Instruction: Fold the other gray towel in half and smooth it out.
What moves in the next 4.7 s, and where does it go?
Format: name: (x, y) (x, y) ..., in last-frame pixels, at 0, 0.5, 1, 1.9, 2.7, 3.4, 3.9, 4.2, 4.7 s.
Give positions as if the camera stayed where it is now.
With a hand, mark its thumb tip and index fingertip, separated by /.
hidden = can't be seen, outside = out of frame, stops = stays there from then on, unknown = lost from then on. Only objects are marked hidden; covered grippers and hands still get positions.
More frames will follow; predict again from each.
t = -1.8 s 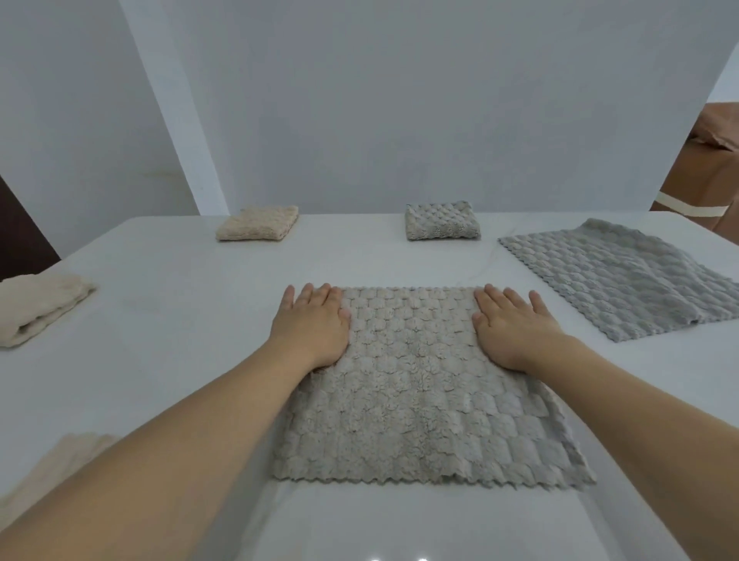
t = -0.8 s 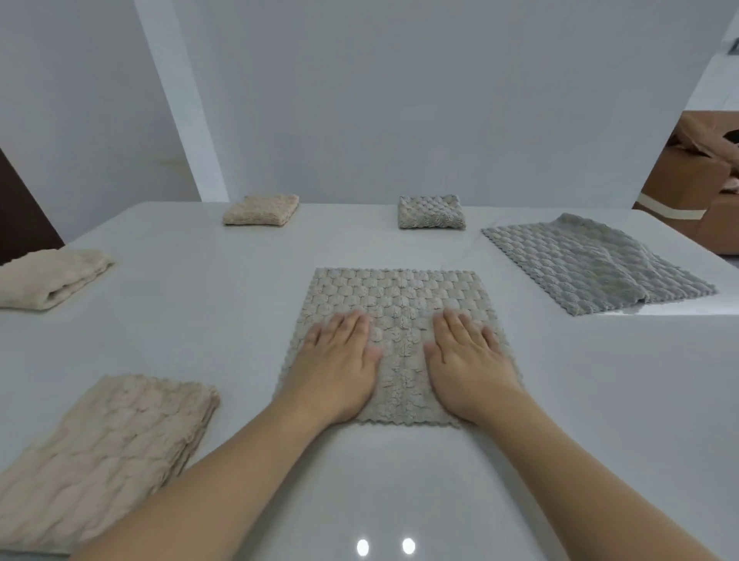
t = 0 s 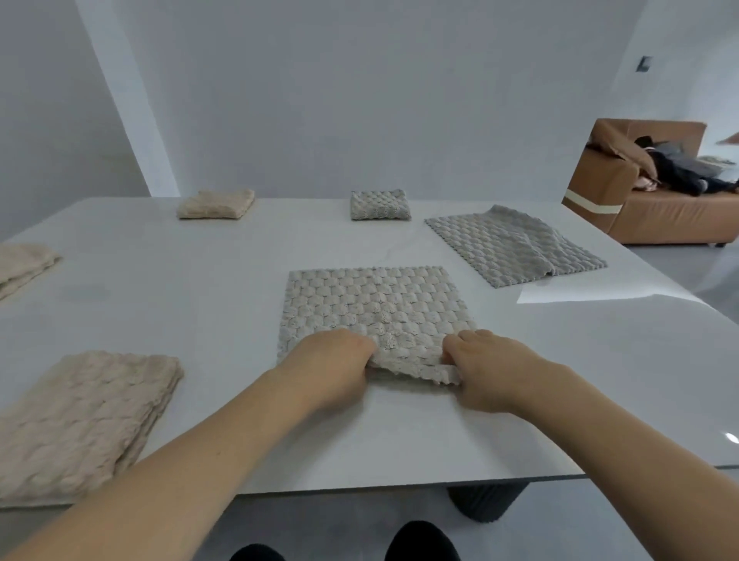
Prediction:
gray textured towel: (375, 319) (407, 328) (408, 323) (408, 319) (412, 316) stops
left hand: (351, 356)/(361, 365) (367, 293)/(357, 299) (361, 282)/(352, 286) (355, 289)/(351, 288) (364, 279)/(367, 277) (364, 275)/(354, 280) (417, 305)/(413, 281) (381, 298)/(374, 275) (355, 285)/(348, 282)
right hand: (458, 373)/(447, 358) (485, 297)/(495, 314) (461, 282)/(455, 280) (463, 275)/(454, 276) (467, 276)/(459, 272) (469, 280)/(463, 276) (430, 289)/(434, 271) (446, 286)/(452, 270) (428, 283)/(428, 270)

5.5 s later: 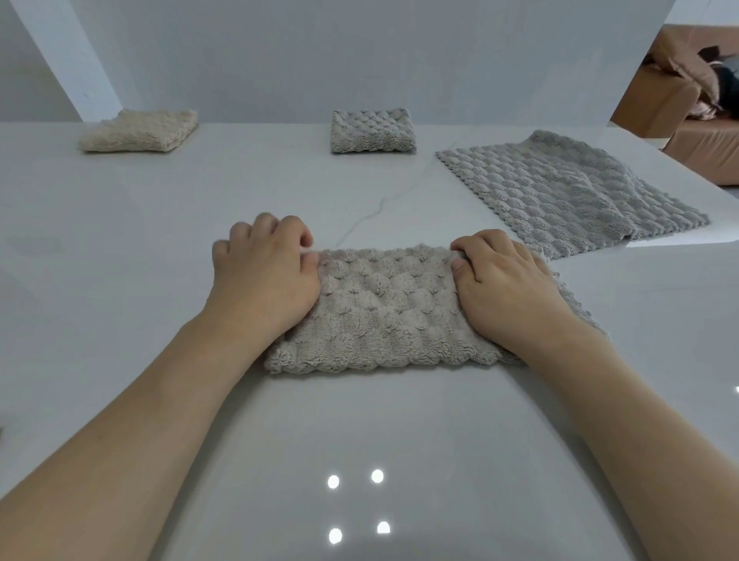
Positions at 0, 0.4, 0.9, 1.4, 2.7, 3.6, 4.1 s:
gray textured towel: (420, 308) (425, 309) (425, 309) (419, 314) (400, 307) (411, 303) (408, 302)
left hand: (308, 243)/(306, 240) (380, 289)/(376, 241) (407, 292)/(393, 243) (330, 267)/(328, 251) (335, 286)/(352, 286) (369, 242)/(366, 250) (365, 238)/(353, 251)
right hand: (457, 250)/(450, 243) (472, 254)/(479, 229) (437, 264)/(446, 233) (481, 258)/(505, 235) (426, 280)/(431, 272) (476, 262)/(489, 279) (427, 247)/(459, 270)

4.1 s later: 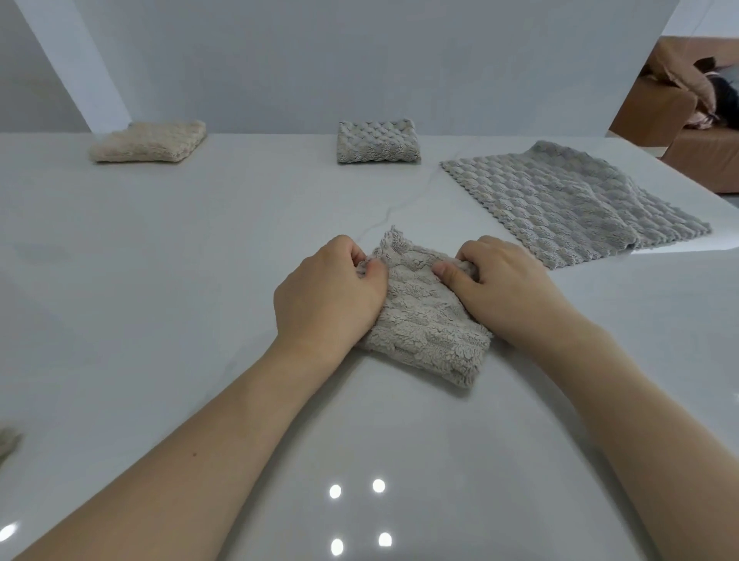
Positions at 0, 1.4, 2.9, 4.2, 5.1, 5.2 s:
gray textured towel: (418, 310) (413, 301) (402, 295) (411, 307) (433, 382) (444, 408)
left hand: (375, 248)/(363, 260) (363, 272)/(358, 262) (409, 361)/(427, 327) (365, 262)/(371, 259) (389, 381)/(356, 410) (394, 424)/(364, 451)
right hand: (436, 256)/(467, 279) (443, 249)/(496, 282) (458, 250)/(492, 282) (452, 240)/(462, 265) (437, 307)/(442, 323) (444, 324)/(456, 348)

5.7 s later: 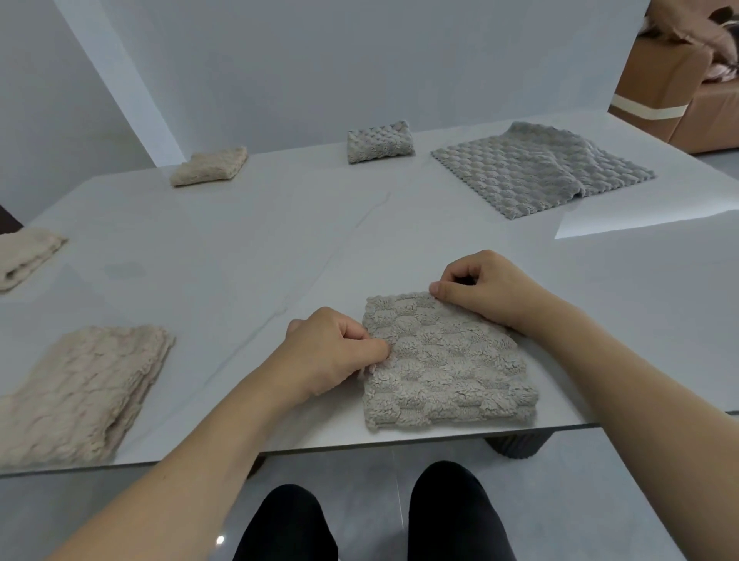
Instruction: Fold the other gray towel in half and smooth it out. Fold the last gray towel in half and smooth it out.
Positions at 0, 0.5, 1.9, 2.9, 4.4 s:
gray textured towel: (445, 360) (436, 338) stops
gray textured towel: (539, 168) (539, 168) (411, 156) (389, 235) (378, 226)
left hand: (390, 345)/(365, 375) (429, 231)/(431, 226) (329, 90)/(341, 116) (299, 179)/(295, 192) (366, 213)/(355, 194)
right hand: (429, 286)/(451, 304) (512, 202)/(499, 192) (480, 160)/(472, 152) (454, 155)/(453, 153) (385, 210)/(389, 191)

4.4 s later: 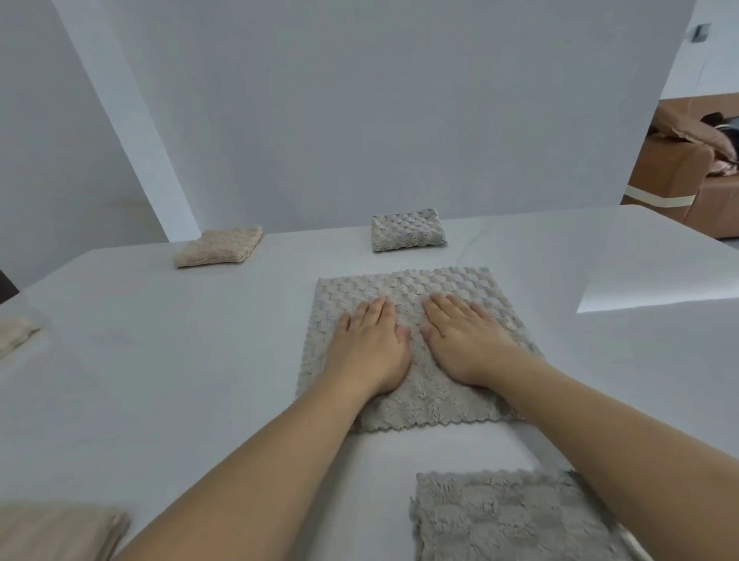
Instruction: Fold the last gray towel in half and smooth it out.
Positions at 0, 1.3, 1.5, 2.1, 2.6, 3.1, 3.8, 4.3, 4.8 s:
gray textured towel: (417, 344) (417, 344) (417, 344) (417, 344) (417, 344) (417, 344) (423, 345) (427, 356) (415, 327)
left hand: (401, 322)/(386, 294) (368, 264)/(370, 242) (394, 289)/(388, 271) (342, 296)/(332, 276) (382, 316)/(371, 289) (394, 349)/(381, 316) (374, 403)/(383, 383) (367, 346)/(353, 368) (352, 296)/(350, 301)
right hand: (424, 320)/(426, 293) (437, 272)/(440, 245) (427, 293)/(426, 270) (477, 289)/(482, 268) (437, 319)/(436, 290) (434, 348)/(434, 312) (455, 427)/(454, 387) (523, 336)/(529, 348) (461, 282)/(475, 295)

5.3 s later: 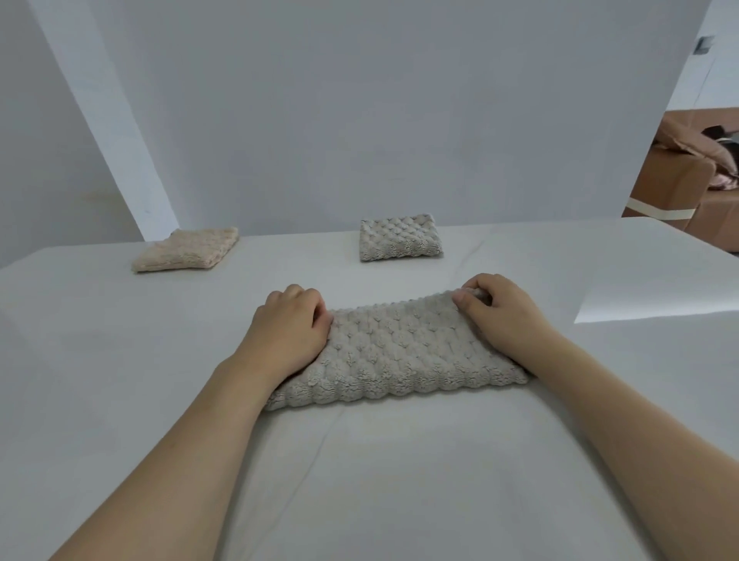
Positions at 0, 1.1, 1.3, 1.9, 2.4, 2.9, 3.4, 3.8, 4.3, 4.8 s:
gray textured towel: (395, 349) (413, 327) (418, 326) (428, 312) (418, 358) stops
left hand: (328, 309)/(321, 316) (341, 288)/(339, 296) (342, 280)/(349, 280) (352, 244)/(355, 262) (410, 335)/(397, 314) (408, 334)/(392, 301) (353, 345)/(340, 311) (398, 340)/(381, 306) (370, 344)/(351, 307) (368, 357)/(353, 319)
right hand: (455, 291)/(460, 303) (477, 256)/(481, 258) (486, 252)/(486, 237) (519, 211)/(504, 218) (427, 315)/(432, 294) (430, 311)/(431, 287) (461, 303)/(456, 282) (418, 334)/(409, 303) (443, 311)/(439, 285) (466, 310)/(462, 288)

